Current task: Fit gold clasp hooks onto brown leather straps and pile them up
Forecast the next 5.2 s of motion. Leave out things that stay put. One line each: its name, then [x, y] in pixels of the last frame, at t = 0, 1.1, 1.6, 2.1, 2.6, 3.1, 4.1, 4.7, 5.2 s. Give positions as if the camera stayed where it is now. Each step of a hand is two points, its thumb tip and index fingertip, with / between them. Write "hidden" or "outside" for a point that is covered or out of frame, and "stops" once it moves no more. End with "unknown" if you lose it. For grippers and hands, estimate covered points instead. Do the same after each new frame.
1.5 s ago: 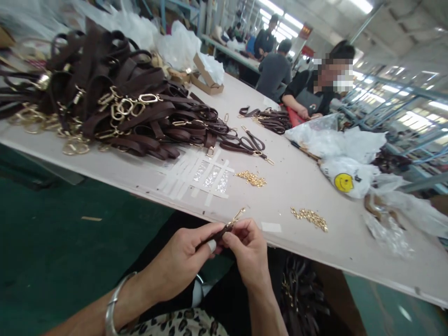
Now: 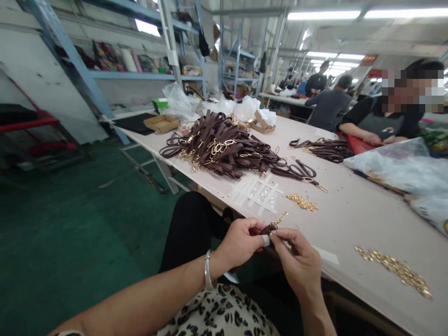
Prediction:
brown leather strap with gold clasp: [268, 230] [281, 234] hidden hidden hidden hidden hidden hidden hidden
brown leather strap with gold clasp: hidden hidden hidden [272, 170] [275, 191] [277, 191] [267, 211] [274, 215] [274, 217]
left hand: [271, 242]/[274, 235] [274, 243]/[284, 238] [263, 178]/[266, 178] [269, 187]/[271, 191] [276, 197]/[283, 199] [269, 192]/[278, 193] [269, 216]/[278, 212] [276, 217]/[279, 214] [282, 223]/[286, 216]
right hand: [274, 238]/[274, 235] [285, 239]/[293, 236] unknown

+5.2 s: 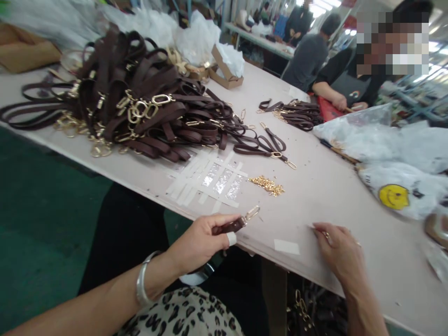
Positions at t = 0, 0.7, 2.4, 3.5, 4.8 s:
brown leather strap with gold clasp: [252, 150] [252, 150] [250, 155] [223, 213] [234, 222]
left hand: [239, 239]/[246, 219] [228, 231]/[235, 229] [255, 157]/[259, 159] [228, 216]/[239, 214] [230, 230]/[246, 214]
right hand: [316, 231]/[313, 227] [238, 227]/[241, 223] unknown

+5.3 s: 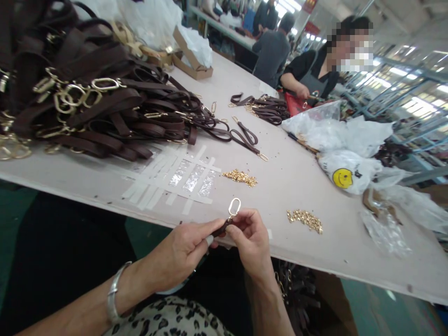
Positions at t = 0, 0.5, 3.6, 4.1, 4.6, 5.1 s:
brown leather strap with gold clasp: [246, 136] [246, 136] [246, 136] [214, 155] [123, 209] [125, 256]
left hand: [211, 240]/[232, 222] [216, 224]/[225, 230] unknown
right hand: [229, 227]/[238, 219] [291, 213]/[292, 207] unknown

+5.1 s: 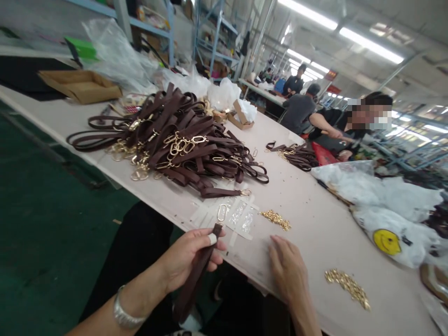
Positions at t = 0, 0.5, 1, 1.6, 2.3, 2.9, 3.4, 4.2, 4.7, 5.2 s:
brown leather strap with gold clasp: [197, 271] [215, 274] [221, 281] [241, 251] [243, 257] [254, 261] [250, 264] [250, 262] [250, 259] [249, 258]
left hand: [218, 240]/[222, 236] [235, 254]/[238, 257] [242, 265]/[246, 255] [249, 257]/[251, 246] [245, 266]/[258, 253] [254, 268]/[258, 252] [258, 273]/[261, 259] [253, 275]/[256, 264] [254, 270]/[255, 262] [250, 271]/[255, 263]
right hand: [270, 250]/[270, 239] [283, 240]/[284, 233] [291, 259]/[289, 248] [267, 258]/[268, 254] [248, 262]/[250, 262] [302, 274]/[301, 269] [326, 283]/[323, 271] [312, 272]/[314, 269] [310, 270]/[311, 266] [259, 269]/[261, 267]

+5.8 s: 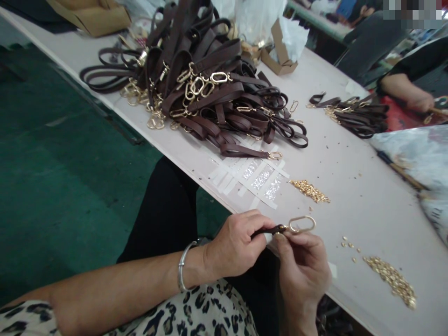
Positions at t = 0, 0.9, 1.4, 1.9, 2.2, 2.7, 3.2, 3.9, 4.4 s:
brown leather strap with gold clasp: [244, 152] [251, 152] [256, 193] [254, 222] [268, 213] [272, 222] [276, 226] [270, 220] [270, 217]
left hand: [263, 235]/[279, 233] [259, 156]/[259, 156] [266, 184]/[274, 190] [270, 213]/[282, 208] [268, 216]/[280, 212] [264, 229]/[282, 220] [279, 229]/[282, 218] [270, 235]/[272, 224] [272, 229]/[276, 221]

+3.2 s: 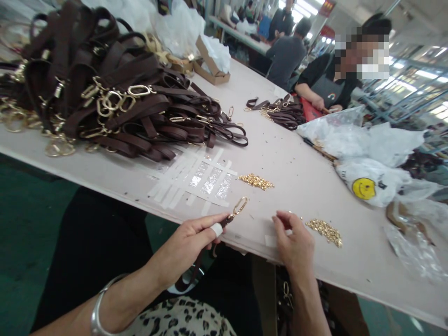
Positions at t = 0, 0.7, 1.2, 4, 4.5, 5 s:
brown leather strap with gold clasp: [221, 224] [210, 221] [210, 218] hidden hidden hidden
brown leather strap with gold clasp: hidden hidden hidden [142, 161] [170, 182] [171, 183]
brown leather strap with gold clasp: hidden hidden hidden [157, 158] [147, 163] [139, 168]
left hand: [223, 226]/[230, 215] [217, 235]/[219, 224] [218, 229]/[223, 220] [141, 164]/[154, 154] [170, 190]/[185, 181] [132, 178]/[151, 169]
right hand: [273, 219]/[274, 215] [290, 219]/[290, 214] [230, 227]/[230, 222] [312, 261]/[315, 254] [245, 207]/[248, 202] [230, 179]/[228, 176]

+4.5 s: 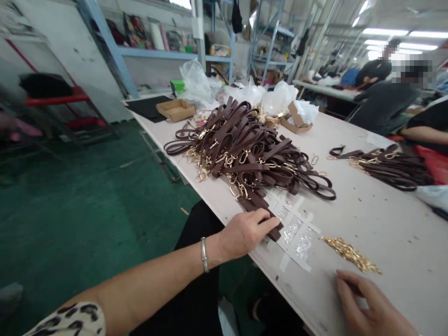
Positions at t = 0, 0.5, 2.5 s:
brown leather strap with gold clasp: [262, 218] [258, 218] [262, 258]
left hand: [262, 226]/[274, 222] [234, 204]/[246, 200] [231, 234]/[232, 236]
right hand: [334, 279]/[335, 273] [318, 235]/[312, 229] [288, 312]/[290, 304]

